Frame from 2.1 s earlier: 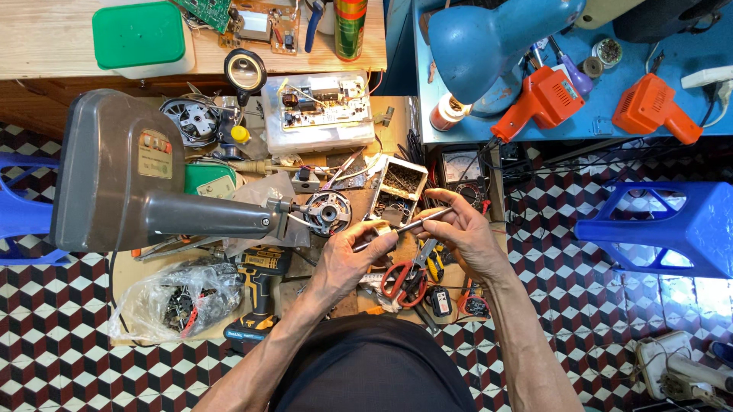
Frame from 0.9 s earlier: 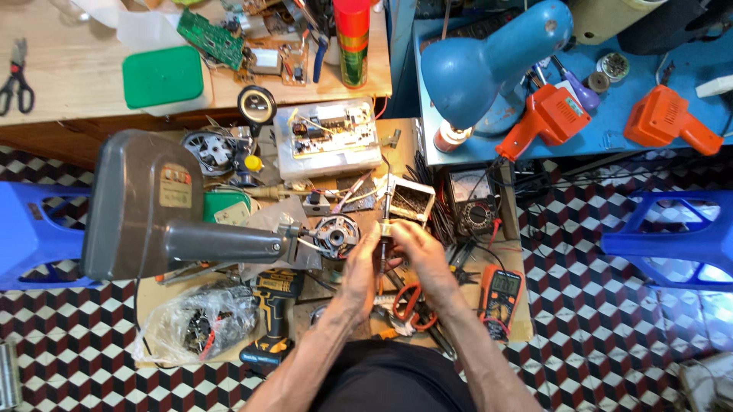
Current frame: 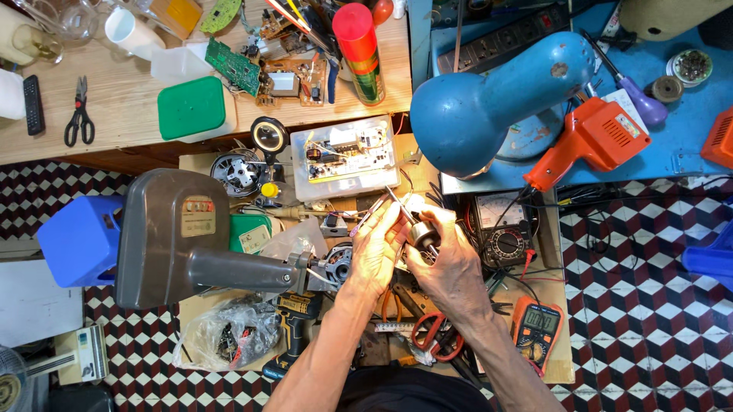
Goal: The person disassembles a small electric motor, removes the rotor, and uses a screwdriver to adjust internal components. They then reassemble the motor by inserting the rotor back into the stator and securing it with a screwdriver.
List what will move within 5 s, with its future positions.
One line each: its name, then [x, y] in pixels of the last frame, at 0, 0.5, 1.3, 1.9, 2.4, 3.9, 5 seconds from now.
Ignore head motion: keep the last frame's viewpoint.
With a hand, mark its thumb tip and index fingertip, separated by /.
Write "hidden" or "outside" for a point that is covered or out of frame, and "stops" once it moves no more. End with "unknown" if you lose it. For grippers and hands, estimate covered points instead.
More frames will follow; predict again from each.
metal motor rotor with shaft: [423, 235] [417, 233] [409, 244] [411, 260] [402, 284] [381, 324] [448, 332]
left hand: [391, 210]/[392, 197] [390, 211]/[394, 192] [375, 223]/[386, 208] [388, 259]/[403, 249] [381, 284]/[391, 274] [359, 314]/[383, 315] [340, 299]/[346, 247]
right hand: [410, 249]/[429, 211] [403, 246]/[421, 215] [398, 263]/[414, 230] [414, 275]/[421, 250] [405, 304]/[413, 271] [394, 344]/[400, 329] [480, 350]/[472, 345]

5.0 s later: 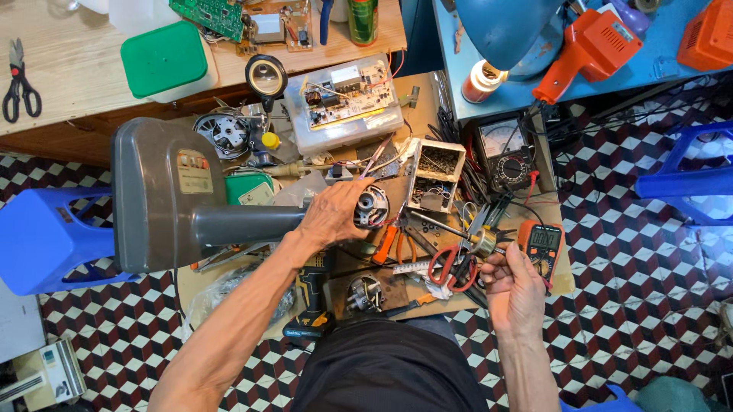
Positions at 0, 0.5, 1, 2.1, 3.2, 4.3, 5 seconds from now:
metal motor rotor with shaft: [481, 241] [473, 243] [446, 241] [436, 241] [475, 229] [434, 231] [435, 230]
motor stator with copper windings: [368, 207] [360, 177] [371, 181] [369, 212] [364, 214] [355, 212] [356, 211]
left hand: [367, 233]/[371, 176] [364, 199]/[365, 149] [373, 158]/[381, 168] [374, 187]/[376, 194] [370, 183]/[343, 207] [363, 182]/[355, 206] [365, 182]/[353, 203]
right hand: [515, 249]/[505, 248] [510, 248]/[499, 251] [487, 258]/[475, 254] [467, 259]/[460, 255] [516, 243]/[507, 241] [464, 252]/[466, 253] [463, 246]/[468, 252]

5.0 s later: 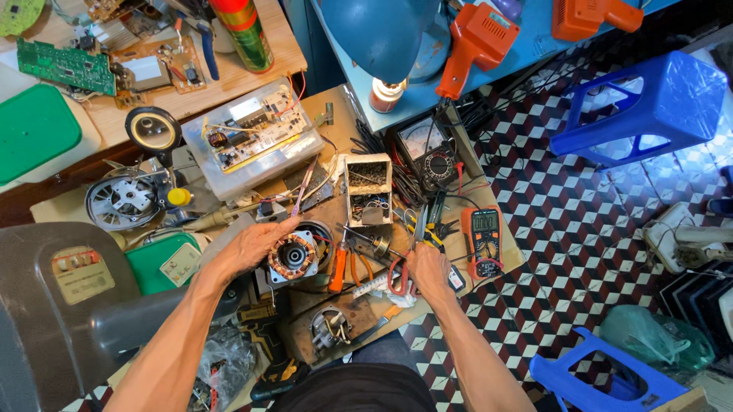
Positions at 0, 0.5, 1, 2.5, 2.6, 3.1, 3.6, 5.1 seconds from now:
motor stator with copper windings: [292, 255] [291, 253] [294, 257] [283, 269] [278, 271] [297, 259] [303, 257] [296, 263]
grey fan base with neck: [69, 315] [73, 303] [81, 313] [66, 329] [61, 332] [66, 328] [63, 319] [65, 330]
looped white wire: [420, 225] [420, 219] [501, 241] [352, 280] [346, 278] [345, 273] [395, 274] [444, 230]
left hand: [291, 223]/[288, 246] [289, 220]/[287, 245] [294, 224]/[285, 248] [266, 261]/[260, 254] [279, 278]/[275, 270] [288, 249]/[288, 250] [292, 252]/[291, 254] [294, 266]/[290, 262]
right hand: [412, 251]/[418, 255] [407, 234]/[420, 237] [477, 250]/[475, 248] [319, 278]/[321, 269] [310, 275]/[313, 266] [314, 270]/[317, 261] [393, 262]/[394, 253] [380, 269]/[391, 249]

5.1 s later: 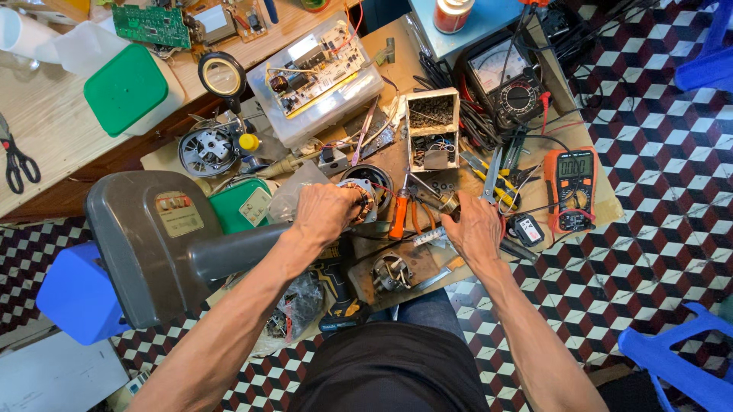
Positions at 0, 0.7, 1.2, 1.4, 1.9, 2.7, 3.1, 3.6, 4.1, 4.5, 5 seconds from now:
metal motor rotor with shaft: [449, 205] [464, 243] [491, 263] [506, 262] [527, 246] [498, 231] [401, 203] [390, 197] [359, 201] [360, 201] [321, 204]
motor stator with copper windings: [356, 203] [359, 196] [356, 192] [356, 192] [356, 192] [356, 192] [355, 200] [378, 198] [384, 195] [389, 195] [382, 186]
grey fan base with neck: [166, 246] [166, 244] [175, 232] [175, 232] [175, 232] [175, 232] [181, 241] [201, 236] [208, 240] [210, 240] [202, 245]
left hand: [354, 208]/[351, 204] [348, 193]/[347, 197] [419, 224]/[416, 220] [455, 197]/[454, 200] [453, 187]/[452, 188] [416, 228]/[417, 236] [350, 232]/[314, 187] [371, 231]/[340, 174] [370, 216]/[365, 174] [360, 208]/[366, 174] [357, 196]/[359, 161]
right hand: [443, 217]/[457, 197] [450, 253]/[472, 238] [479, 269]/[497, 257] [495, 270]/[505, 256] [523, 255]/[525, 241] [487, 250]/[505, 221] [385, 219]/[406, 186] [374, 211]/[393, 182] [362, 215]/[362, 190] [353, 211]/[375, 198] [328, 219]/[326, 192]

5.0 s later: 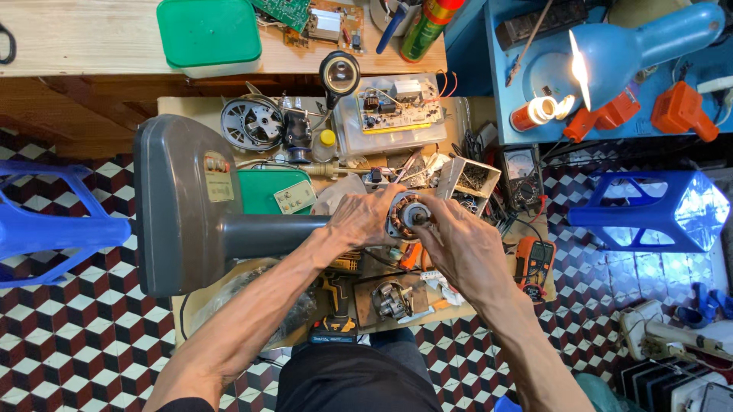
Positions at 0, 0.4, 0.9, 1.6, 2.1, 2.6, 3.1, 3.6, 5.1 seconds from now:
metal motor rotor with shaft: [415, 215] [410, 217] [408, 209] [375, 186] [373, 180] [376, 180] [381, 185] stops
motor stator with copper windings: [407, 215] [408, 216] [408, 211] [374, 188] [371, 182] [375, 182] [380, 186] stops
grey fan base with neck: [200, 212] [205, 209] [198, 204] [182, 206] [178, 216] [181, 216] [206, 214] [179, 209] [183, 212]
looped white wire: hidden hidden hidden hidden hidden hidden [498, 254] [499, 259] [443, 187]
left hand: [382, 216]/[402, 187] [378, 222]/[399, 190] [390, 225]/[400, 190] [373, 218]/[369, 162] [372, 210]/[361, 158] [374, 206]/[365, 158] [381, 210]/[375, 163] [373, 210]/[367, 164] [378, 210]/[367, 166]
right hand: [416, 230]/[426, 207] [415, 221]/[430, 223] [430, 212]/[437, 205] [409, 190]/[397, 179] [404, 179]/[392, 173] [416, 203]/[412, 192] [489, 264]/[488, 268] [487, 267]/[492, 268] [409, 184]/[413, 177]

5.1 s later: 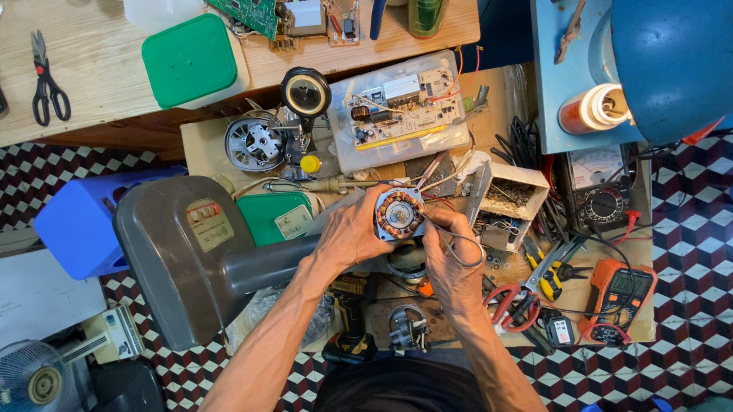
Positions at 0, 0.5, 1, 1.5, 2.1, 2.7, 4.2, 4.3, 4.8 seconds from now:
metal motor rotor with shaft: [399, 214] [398, 215] [400, 214] [399, 219] [392, 256] [417, 288] [422, 279] stops
motor stator with copper windings: [399, 214] [398, 215] [400, 214] [398, 218] [392, 253] [416, 283] [422, 275] stops
grey fan base with neck: [197, 261] [198, 263] [200, 262] [194, 261] [200, 284] [208, 296] [238, 316] stops
looped white wire: [460, 244] [447, 246] [447, 250] [574, 300] [570, 295] hidden hidden hidden hidden
left hand: [399, 241]/[386, 187] [402, 237]/[387, 185] [401, 238]/[387, 185] [401, 243]/[389, 186] [396, 278]/[382, 214] [415, 300]/[408, 242] [385, 305]/[370, 273] [379, 310]/[378, 289] [392, 355]/[390, 326]
right hand: [426, 223]/[431, 214] [422, 225]/[426, 218] [422, 225]/[427, 219] [526, 263]/[529, 261] [558, 295]/[566, 296] [440, 300]/[449, 283] [537, 287]/[538, 278] [535, 287]/[538, 279] [505, 261]/[506, 249]

